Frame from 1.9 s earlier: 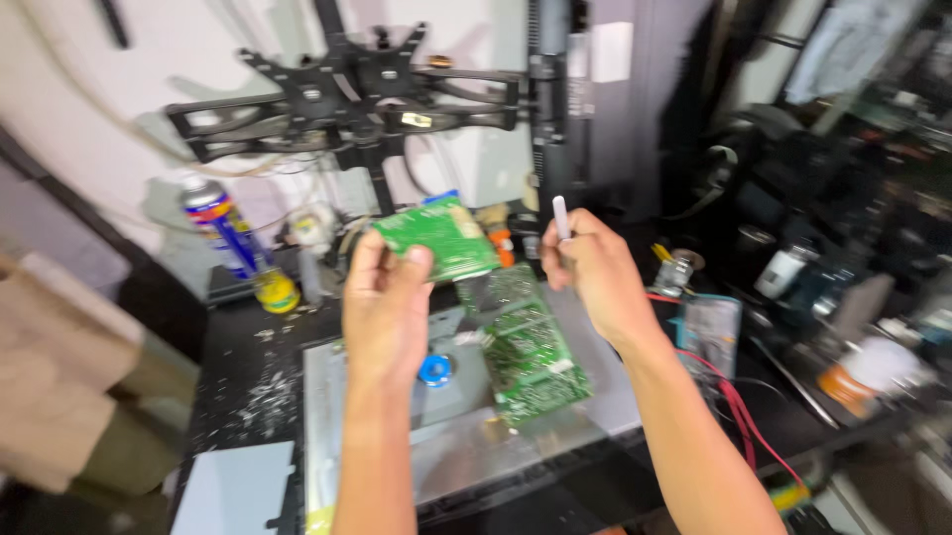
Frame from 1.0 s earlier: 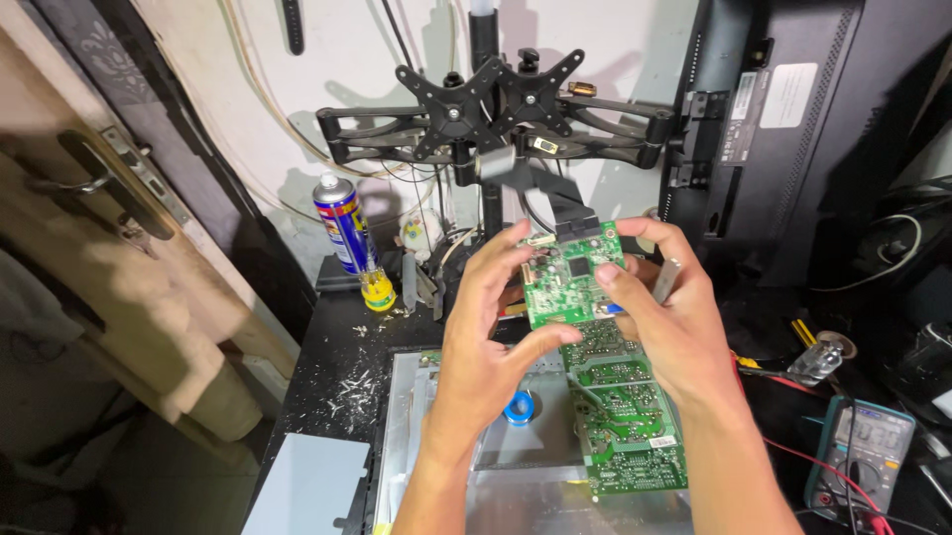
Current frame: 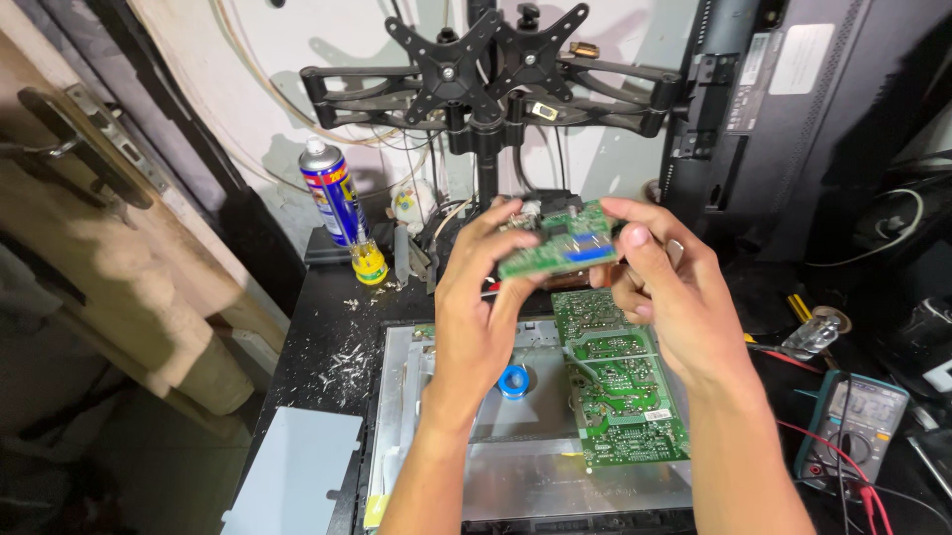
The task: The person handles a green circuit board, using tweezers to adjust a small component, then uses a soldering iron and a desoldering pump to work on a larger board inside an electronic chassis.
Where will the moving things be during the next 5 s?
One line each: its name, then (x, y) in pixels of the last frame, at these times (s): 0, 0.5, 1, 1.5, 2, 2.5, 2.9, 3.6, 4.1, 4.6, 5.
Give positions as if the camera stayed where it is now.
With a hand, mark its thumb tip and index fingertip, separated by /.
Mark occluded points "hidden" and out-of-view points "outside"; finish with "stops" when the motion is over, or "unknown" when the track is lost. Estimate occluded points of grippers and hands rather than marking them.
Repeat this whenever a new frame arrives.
small green circuit board with ribbon cable: (559, 242) (535, 256) (541, 242) (545, 238) (548, 242) (541, 247) (539, 250) (547, 242) stops
metal tweezers: (669, 256) (605, 243) (579, 258) (577, 250) (568, 254) (561, 261) (561, 263) (579, 249) (585, 248) (577, 260) (577, 260)
left hand: (538, 272)/(530, 238) (511, 266)/(513, 229) (512, 248)/(499, 205) (507, 246)/(502, 202) (511, 246)/(511, 204) (525, 251)/(518, 218) (523, 253)/(515, 222) (524, 256)/(518, 214) (532, 261)/(526, 221) (529, 256)/(518, 211) (536, 258)/(526, 216)
right hand: (631, 231)/(603, 209) (615, 257)/(608, 245) (576, 266)/(579, 250) (575, 257)/(576, 241) (567, 260)/(567, 247) (558, 267)/(570, 261) (556, 268)/(567, 262) (579, 255)/(579, 242) (580, 257)/(584, 236) (571, 266)/(576, 253) (569, 264)/(578, 256)

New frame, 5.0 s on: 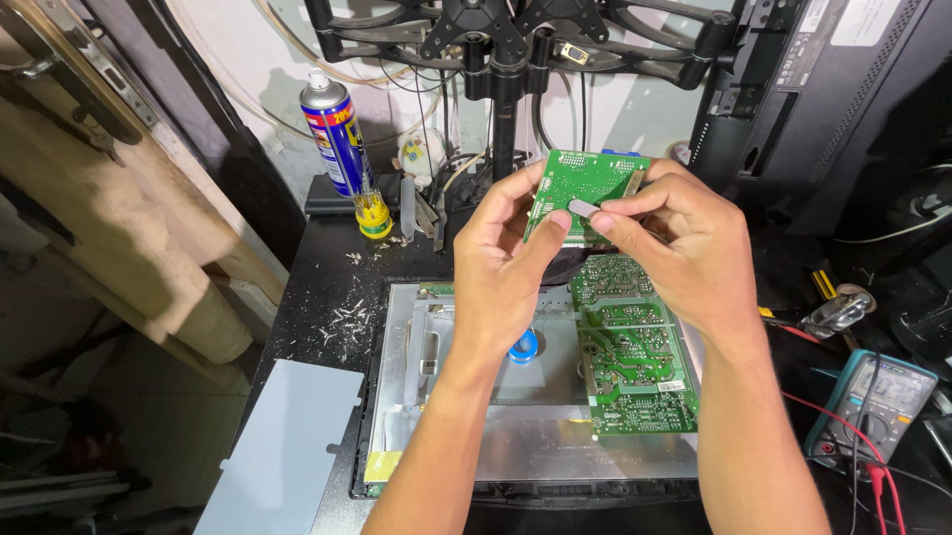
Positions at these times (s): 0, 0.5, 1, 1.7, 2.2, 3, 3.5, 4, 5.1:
small green circuit board with ribbon cable: (585, 198) (582, 201) (576, 196) (572, 188) (566, 188) (559, 183) stops
left hand: (566, 214)/(557, 167) (567, 215)/(551, 182) (563, 213)/(541, 163) (561, 214)/(541, 148) (559, 222)/(533, 165) (552, 217)/(525, 167) (553, 215)/(524, 164) (551, 218)/(525, 154) (552, 218)/(525, 145)
right hand: (600, 223)/(611, 214) (593, 223)/(608, 218) (605, 223)/(617, 205) (593, 236)/(607, 219) (588, 229)/(610, 218) (583, 218)/(611, 226) (580, 216)/(610, 223) (576, 224)/(609, 222) (581, 227)/(604, 219)

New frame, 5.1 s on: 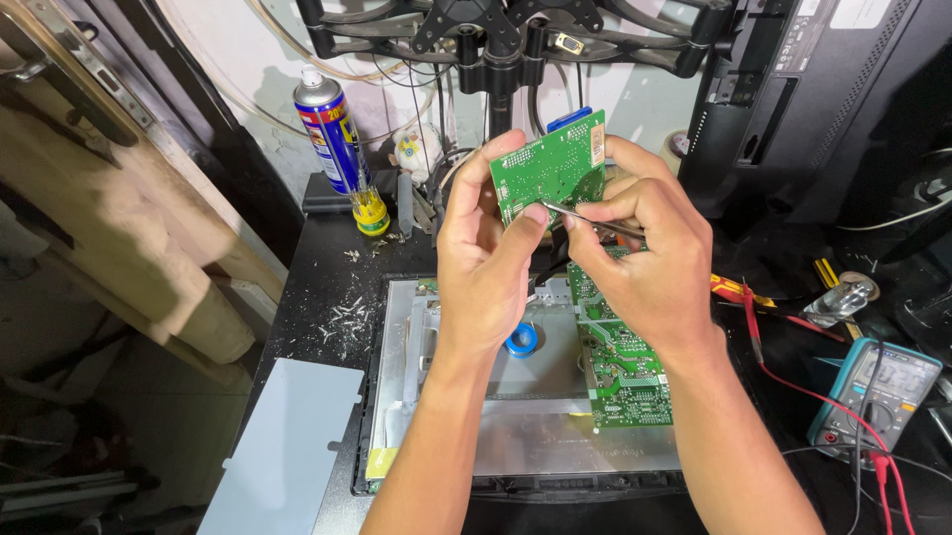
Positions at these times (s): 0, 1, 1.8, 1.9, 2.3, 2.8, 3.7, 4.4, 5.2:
small green circuit board with ribbon cable: (549, 169) (569, 190) (568, 173) (565, 175) (559, 181) (531, 158) (544, 159) (552, 160) (538, 161)
metal tweezers: (598, 223) (684, 194) (679, 225) (674, 234) (677, 243) (720, 214) (662, 200) (665, 205) (641, 214)
left hand: (544, 210)/(514, 137) (547, 230)/(570, 218) (546, 199)/(516, 134) (544, 200)/(514, 135) (537, 204)/(515, 139) (518, 197)/(479, 156) (513, 194)/(491, 155) (516, 188)/(496, 146) (506, 194)/(486, 159)
right hand: (574, 218)/(597, 209) (629, 176)/(611, 157) (622, 188)/(619, 141) (620, 200)/(618, 146) (632, 208)/(601, 176) (849, 174)/(713, 216) (610, 198)/(638, 180) (615, 206)/(648, 195) (594, 210)/(632, 202)

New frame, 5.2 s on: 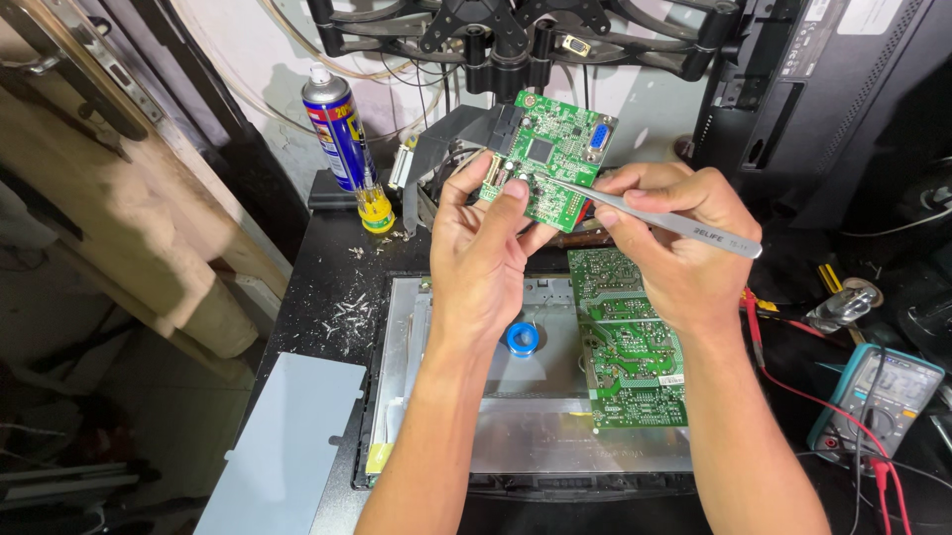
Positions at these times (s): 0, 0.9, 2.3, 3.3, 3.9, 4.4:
small green circuit board with ribbon cable: (547, 160) (543, 163) (701, 278) (674, 349) (770, 420) (770, 420)
left hand: (514, 193)/(495, 158) (510, 192)/(495, 159) (650, 283)/(643, 225) (599, 347)/(633, 322) (717, 344)/(734, 332) outside
right hand: (603, 211)/(641, 204) (599, 214)/(641, 206) (721, 335)/(728, 321) (672, 338)/(673, 317) (950, 331)/(945, 325) outside

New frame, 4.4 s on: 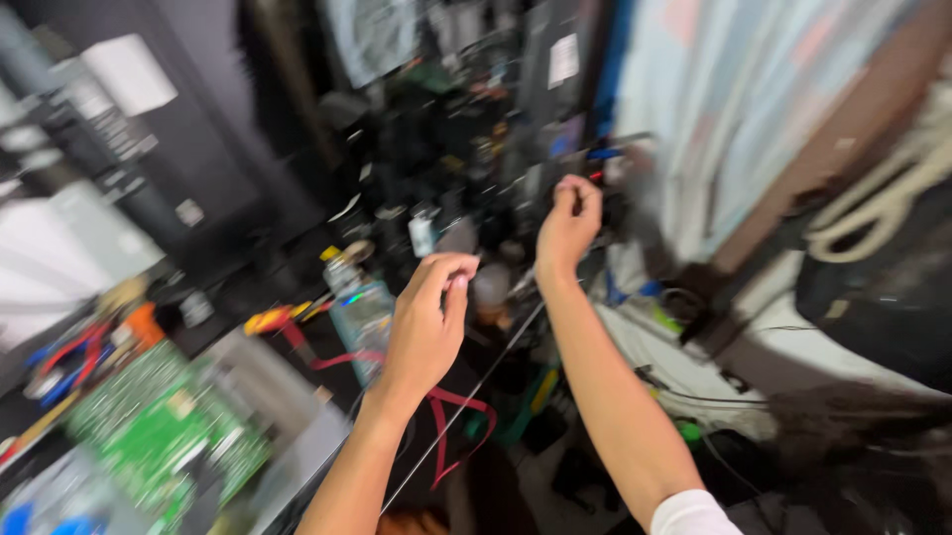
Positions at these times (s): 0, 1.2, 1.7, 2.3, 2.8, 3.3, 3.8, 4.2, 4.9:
blue-handled soldering iron: (598, 155) (813, 84) (516, 179) (352, 244) (317, 277) (283, 294) stops
blue solder wire spool: (163, 450) (163, 450) (163, 450) (256, 377) (205, 394) (158, 398) (171, 403) stops
left hand: (461, 277)/(470, 261) (531, 227)/(539, 215) (279, 276)/(284, 265) (239, 370)/(227, 355) (188, 415)/(166, 391) (139, 412)/(124, 386) (150, 397)/(139, 387) (160, 398)/(138, 383) (161, 396)/(141, 383)
right hand: (567, 186)/(569, 182) (785, 85)/(851, 67) (540, 179)/(573, 181) (372, 237)/(396, 218) (327, 261)/(342, 240) (292, 276)/(308, 251) stops

